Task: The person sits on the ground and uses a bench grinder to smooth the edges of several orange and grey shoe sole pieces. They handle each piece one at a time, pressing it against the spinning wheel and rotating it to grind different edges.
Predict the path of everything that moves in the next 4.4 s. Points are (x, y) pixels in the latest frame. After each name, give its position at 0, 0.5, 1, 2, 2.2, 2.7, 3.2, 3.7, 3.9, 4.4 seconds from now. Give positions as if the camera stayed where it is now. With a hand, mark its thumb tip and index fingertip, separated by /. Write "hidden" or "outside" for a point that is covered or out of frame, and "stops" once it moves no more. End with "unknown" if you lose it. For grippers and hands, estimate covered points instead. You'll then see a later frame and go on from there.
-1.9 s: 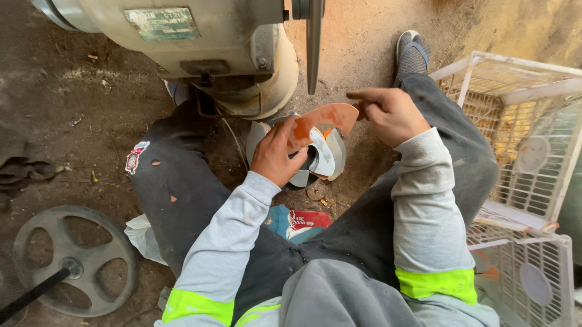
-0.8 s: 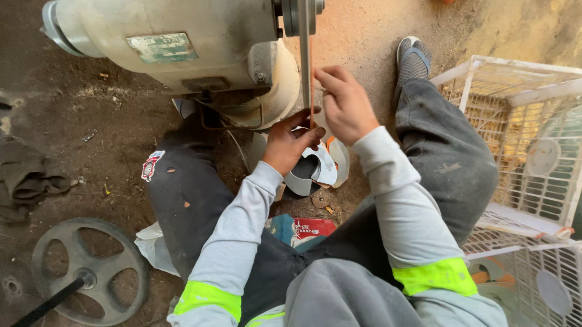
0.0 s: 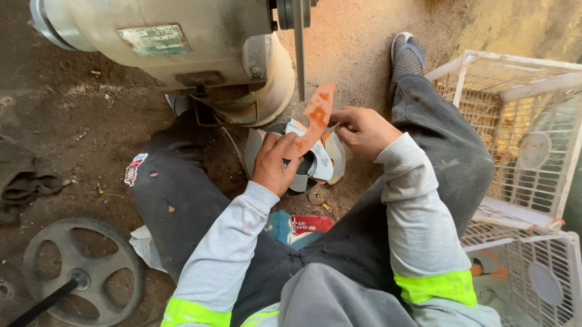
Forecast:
orange curved sole piece: (316, 123) (328, 129) (309, 144) (331, 149) stops
grey curved sole piece: hidden hidden hidden (300, 147) (324, 146) (314, 102) (306, 79) (323, 101) (311, 85) (319, 111)
left hand: (297, 158)/(293, 134) (293, 146)/(284, 124) (285, 143)/(274, 122) (278, 130)/(270, 115) (312, 149)/(314, 137) (323, 144)/(321, 127) (318, 123)/(316, 121) (322, 145)/(309, 116) (323, 130)/(320, 113) (310, 141)/(299, 115)
right hand: (339, 128)/(322, 117) (334, 122)/(330, 114) (322, 133)/(317, 125) (311, 157)/(314, 140) (347, 140)/(341, 134) (321, 87)/(323, 68) (324, 79)/(307, 49) (347, 94)/(330, 80) (331, 82)/(313, 56) (342, 105)/(324, 93)

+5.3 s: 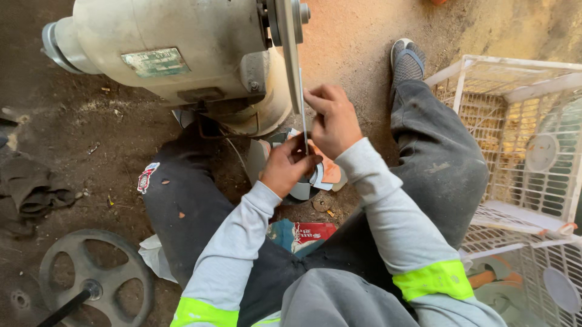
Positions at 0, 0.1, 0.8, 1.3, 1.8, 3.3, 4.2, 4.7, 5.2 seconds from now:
grey curved sole piece: (303, 113) (313, 128) (305, 97) (320, 135) (322, 128) (298, 93) (302, 97) (311, 123) (306, 127)
left hand: (318, 158)/(315, 143) (314, 165)/(300, 138) (312, 138)/(314, 138) (344, 192)/(322, 175) (330, 169)/(308, 123) (323, 130)/(314, 113) (323, 136)/(316, 117) (323, 167)/(299, 130) (328, 156)/(315, 126)
right hand: (322, 117)/(303, 98) (334, 122)/(314, 114) (320, 105)/(304, 73) (332, 160)/(322, 131) (337, 101)/(331, 94) (319, 86)/(295, 63) (316, 85)/(299, 67) (338, 112)/(317, 108) (320, 103)/(302, 91)

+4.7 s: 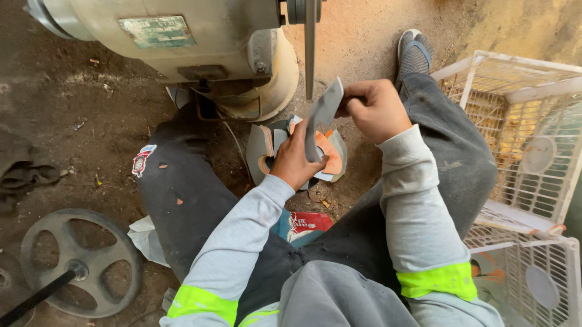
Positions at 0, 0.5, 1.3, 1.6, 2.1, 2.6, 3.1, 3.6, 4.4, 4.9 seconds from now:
grey curved sole piece: (320, 114) (316, 118) (330, 109) (324, 132) (339, 93) (317, 94) (331, 106) (317, 80) (318, 145) (324, 143)
left hand: (329, 160)/(306, 120) (336, 149)/(323, 117) (321, 155)/(304, 109) (312, 162)/(315, 120) (348, 152)/(329, 133) (327, 139)/(329, 124) (322, 156)/(317, 133) (326, 131)/(328, 128) (302, 172)/(303, 159) (290, 143)/(280, 127)
right hand: (350, 104)/(329, 98) (334, 93)/(316, 79) (376, 95)/(352, 75) (346, 127)/(340, 113) (339, 110)/(348, 102) (335, 88)/(319, 58) (348, 99)/(333, 79) (329, 87)/(319, 40) (346, 150)/(333, 128) (334, 145)/(332, 137)

